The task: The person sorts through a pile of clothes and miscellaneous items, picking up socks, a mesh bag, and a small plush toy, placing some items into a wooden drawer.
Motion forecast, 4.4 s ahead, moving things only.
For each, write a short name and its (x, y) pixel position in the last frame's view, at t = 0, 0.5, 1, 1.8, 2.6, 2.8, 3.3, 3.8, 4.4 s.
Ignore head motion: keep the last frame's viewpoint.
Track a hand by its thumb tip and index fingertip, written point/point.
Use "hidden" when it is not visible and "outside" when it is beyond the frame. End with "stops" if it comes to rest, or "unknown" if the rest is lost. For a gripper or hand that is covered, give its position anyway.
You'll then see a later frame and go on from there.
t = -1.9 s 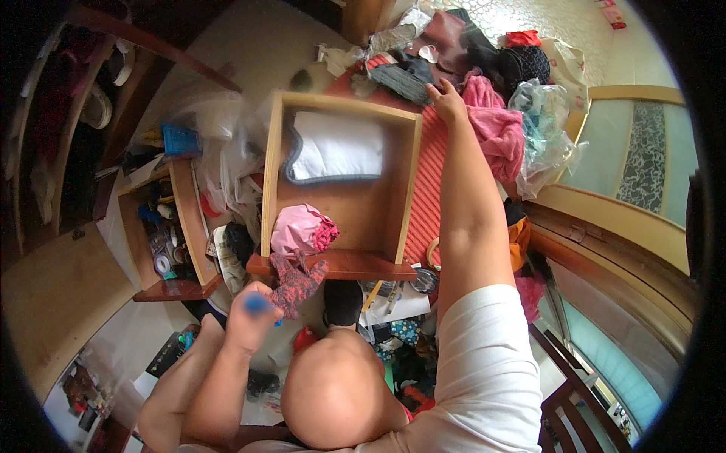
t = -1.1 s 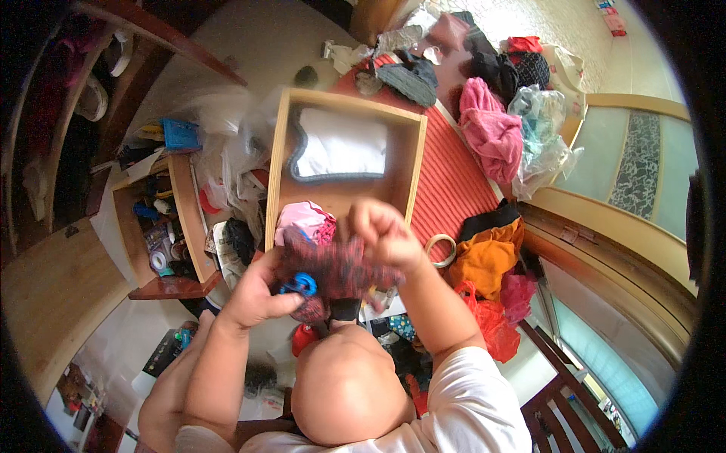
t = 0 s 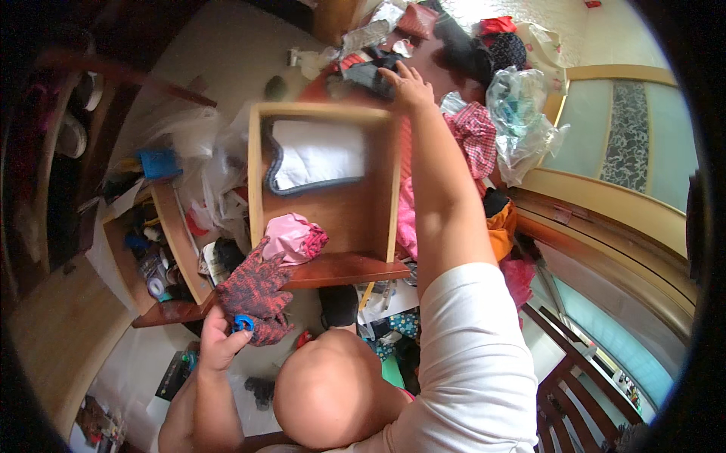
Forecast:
red speckled glove with blue cuff: (263, 324) (261, 329) (276, 337) (310, 336) (299, 344) (296, 338) (299, 325) (322, 316) (330, 318)
red speckled glove: (252, 283) (243, 289) (262, 301) hidden hidden hidden hidden hidden hidden
black and red rubber glove: (369, 72) (446, 138) (414, 186) (392, 271) (400, 259) stops
left hand: (247, 333)/(242, 294) (242, 335)/(234, 297) (259, 347)/(247, 306) (300, 357)/(291, 340) (301, 351)/(287, 337) (308, 350)/(294, 345) (312, 341)/(304, 335) (324, 343)/(317, 344) (318, 332)/(313, 331)
right hand: (396, 103)/(382, 70) (463, 142)/(454, 133) (412, 199)/(417, 180) (375, 309)/(380, 283) (323, 353)/(317, 334) (325, 354)/(316, 325) (310, 345)/(300, 325) (339, 303)/(330, 301) (338, 302)/(327, 303)

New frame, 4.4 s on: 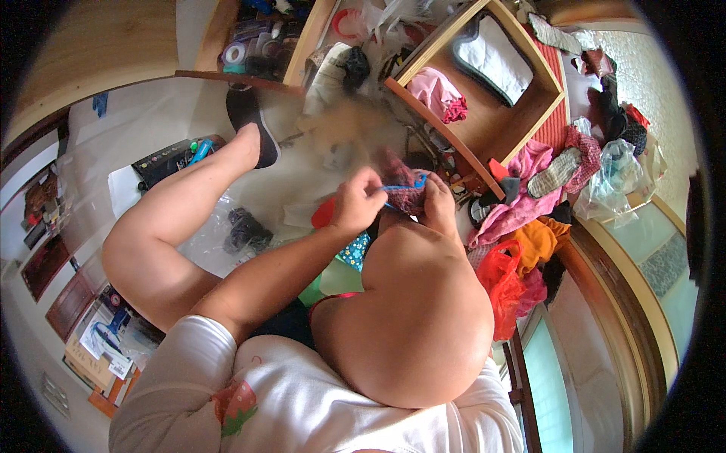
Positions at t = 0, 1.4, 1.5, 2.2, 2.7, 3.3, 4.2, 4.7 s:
red speckled glove with blue cuff: (403, 187) (413, 182) (412, 180) (383, 165) (413, 151) (108, 71) (65, 143) (60, 136)
black and red rubber glove: (504, 181) (504, 181) (504, 181) (508, 181) (438, 115) (123, 109) (103, 160) (101, 151)
cream glove with yellow cuff: (338, 127) (344, 138) (343, 142) (384, 129) (426, 95) (72, 56) hidden hidden
dark striped knit glove: hidden hidden hidden hidden hidden hidden (427, 239) (494, 286)
left hand: (380, 192)/(376, 187) (335, 137)/(334, 119) (333, 134)/(337, 116) (358, 172)/(365, 147) (385, 160)/(412, 112) (78, 112)/(96, 83) (54, 190)/(77, 145) (53, 184)/(76, 136)
right hand: (420, 178)/(408, 172) (423, 186)/(413, 182) (422, 185)/(413, 181) (513, 187)/(532, 169) (390, 172)/(403, 140) (483, 297)/(494, 283) (437, 236)/(441, 232) (487, 305)/(487, 291)

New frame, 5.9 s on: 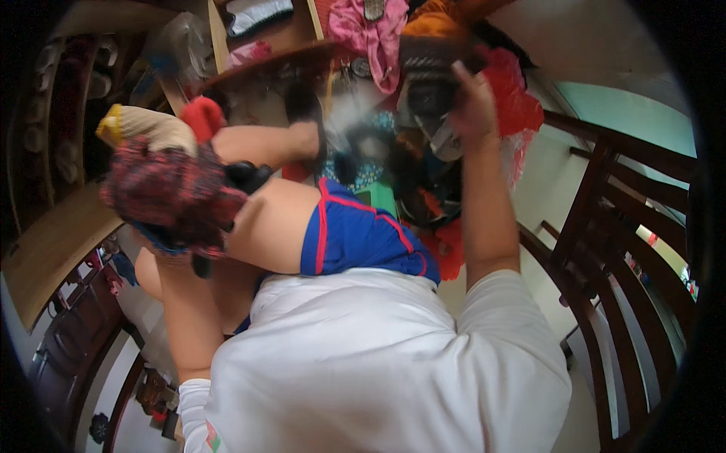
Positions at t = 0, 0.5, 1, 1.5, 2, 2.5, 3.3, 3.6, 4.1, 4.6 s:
red speckled glove with blue cuff: (170, 195) (257, 140) (153, 108) (99, 134) (104, 136) (111, 125) (114, 125) (109, 124) (114, 122) (119, 115)
black and red rubber glove: (233, 170) (248, 212) (194, 146) (140, 148) (152, 155) (158, 147) (158, 145) (153, 146) (157, 147) (157, 139)
cream glove with yellow cuff: (147, 128) (223, 72) (193, 188) (152, 195) (157, 198) (162, 191) (163, 189) stops
dark striped knit glove: (431, 75) (303, 68) (213, 71) (157, 89) (155, 91) (162, 81) (165, 82) (163, 80) (162, 79) (169, 81)
brown and orange glove: (422, 202) (422, 202) (418, 202) (459, 135) (398, 129) stops
black white-trimmed shoe cover: hidden hidden hidden (430, 204) (418, 207) (424, 204) (441, 207) (435, 209) (438, 212) (429, 186)
left hand: (144, 197)/(170, 146) (204, 167)/(236, 113) (120, 151)/(134, 114) (93, 158)/(101, 123) (96, 170)/(108, 140) (92, 180)/(112, 134) (99, 155)/(114, 137) (97, 167)/(111, 145) (100, 164)/(113, 138) (95, 171)/(116, 131)
right hand: (452, 70)/(445, 54) (339, 77)/(317, 61) (413, 217)/(424, 187) (473, 141)/(468, 130) (419, 215)/(422, 188) (445, 183)/(453, 167) (409, 193)/(417, 184) (476, 209)/(474, 206) (479, 230)/(480, 227) (441, 198)/(441, 185)

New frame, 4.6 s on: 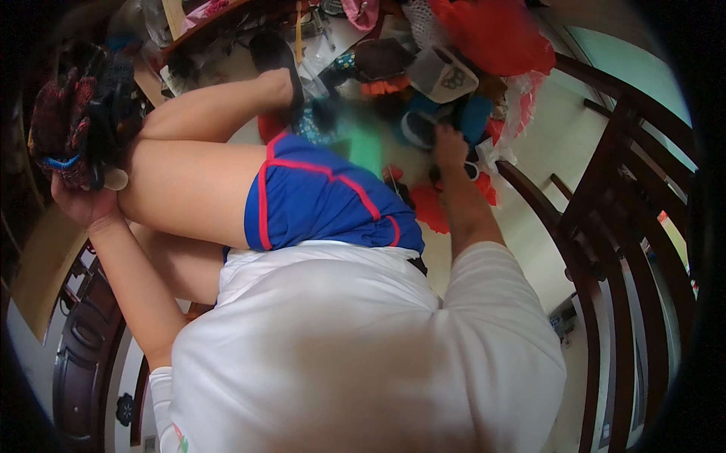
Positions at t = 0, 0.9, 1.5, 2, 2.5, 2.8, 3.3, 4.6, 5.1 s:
black and red rubber glove: (104, 134) (96, 127) (101, 127) (105, 128) (111, 128) (118, 125) (119, 122) (116, 122) (110, 116)
cream glove with yellow cuff: (115, 178) (106, 174) (110, 172) (113, 170) (121, 175) (124, 168) (41, 105) (128, 165) (127, 164)
dark striped knit glove: (104, 74) (102, 69) (104, 66) (106, 64) (105, 57) (112, 46) (108, 47) (106, 30) (105, 31)
red plastic bag: (495, 39) (495, 39) (495, 39) (495, 39) (425, 74) (425, 151) (416, 132) stops
orange garment: outside outside outside outside outside outside outside (604, 40) outside
pink plastic bag: (501, 6) (501, 6) (501, 6) (501, 6) (501, 6) (501, 6) (482, 20) (655, 128) (602, 30)
black white-trimmed shoe cover: (424, 129) (499, 94) (437, 121) (437, 121) hidden hidden hidden hidden hidden
beige cloth: hidden hidden (452, 201) (466, 155) (480, 85) stops
white mesh piece: (422, 20) (422, 20) (422, 20) (422, 20) (422, 20) (422, 20) (405, 28) (374, 120) (374, 120)
left hand: (53, 188)/(64, 142) (48, 166)/(57, 136) unknown
right hand: (437, 142)/(437, 128) (512, 111)/(515, 109) (466, 225)/(469, 220) (488, 116)/(515, 117) (432, 92)/(435, 88) (441, 177)/(437, 167) (428, 42)/(449, 28) unknown

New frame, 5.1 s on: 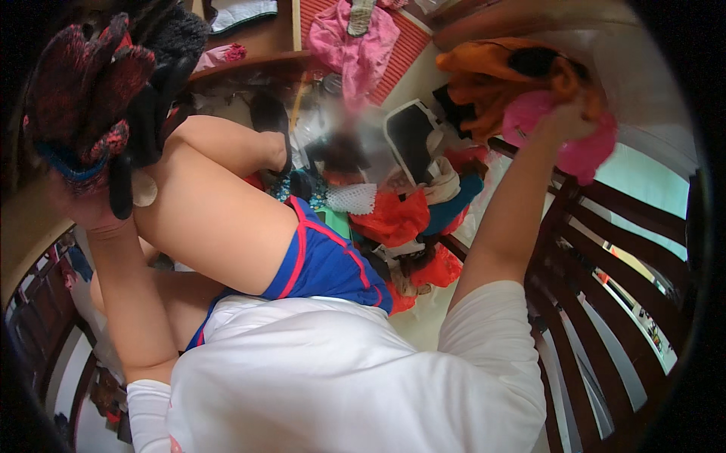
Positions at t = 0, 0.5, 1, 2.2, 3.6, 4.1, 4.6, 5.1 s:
red speckled glove with blue cuff: (85, 102) (61, 96) (47, 110) (91, 96) (52, 179) (56, 196) (55, 215) (67, 206)
pink cloth: (354, 48) (354, 48) (353, 43) (369, 75) stops
black and red rubber glove: (138, 130) (130, 109) (111, 104) (159, 91) (98, 186) (81, 229) (79, 235) (87, 232)
cream glove with yellow cuff: (143, 188) (137, 180) (108, 163) (111, 59) (68, 154) (31, 203) (35, 230) (46, 208)
dark striped knit glove: (165, 34) (151, 20) (122, 38) (174, 31) (93, 95) (143, 10) outside (236, 27)
orange garment: (510, 77) (448, 57) (462, 71) (462, 71) (462, 71) hidden hidden hidden
pink plastic bag: (561, 134) (514, 106) stops
clear plastic bag: hidden outside outside outside (377, 17) stops
left hand: (48, 183)/(69, 118) (46, 150)/(75, 85) (38, 152)/(78, 78) (67, 114)/(104, 68) (57, 196)/(72, 142) (48, 234)/(51, 197) (50, 238)/(48, 220) (63, 223)/(59, 205)
right hand: (586, 93)/(590, 103) (424, 43)/(441, 38) (375, 70)/(384, 67) outside (104, 98)/(104, 86) outside outside outside

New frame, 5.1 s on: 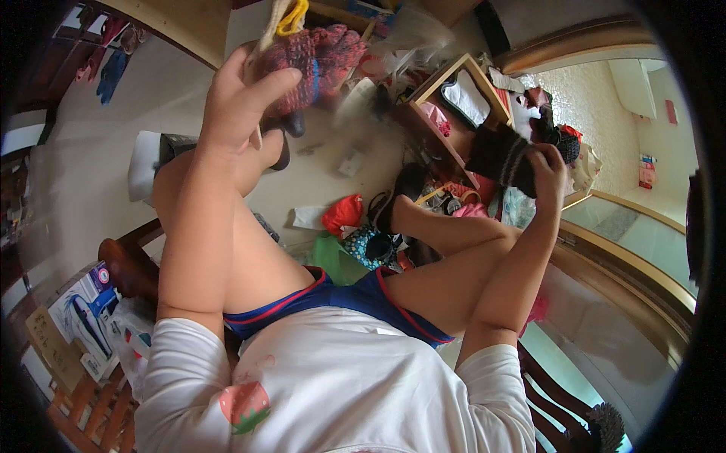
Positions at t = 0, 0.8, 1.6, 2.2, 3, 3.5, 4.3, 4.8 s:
red speckled glove with blue cuff: (309, 66) (323, 61) (326, 56) (304, 53) (289, 83) (316, 80) (356, 78) (232, 37)
black and red rubber glove: (290, 120) (305, 117) (309, 110) (295, 89) (299, 99) (314, 112) (335, 131) hidden
cream glove with yellow cuff: (284, 20) (284, 34) (264, 46) hidden hidden hidden (336, 27) hidden
dark striped knit glove: (503, 159) (420, 145) (541, 147) (479, 138) (454, 127) (411, 152) (462, 118) (492, 129)
wooden drawer with folded cloths: (454, 116) (457, 117) (576, 139) (497, 135) (482, 125) (445, 127) stops
left hand: (291, 72)/(285, 43) (309, 69)/(298, 38) (306, 53)/(302, 28) (296, 35)/(288, 10) (305, 39)/(298, 22) (298, 48)/(300, 31) (329, 84)/(336, 45) (212, 49)/(221, 36)
right hand: (531, 149)/(531, 144) (456, 139)/(432, 145) (557, 168)/(554, 163) (492, 151)/(488, 146) (472, 141)/(469, 136) (432, 147)/(424, 151) (484, 118)/(492, 97) (522, 140)/(529, 118)

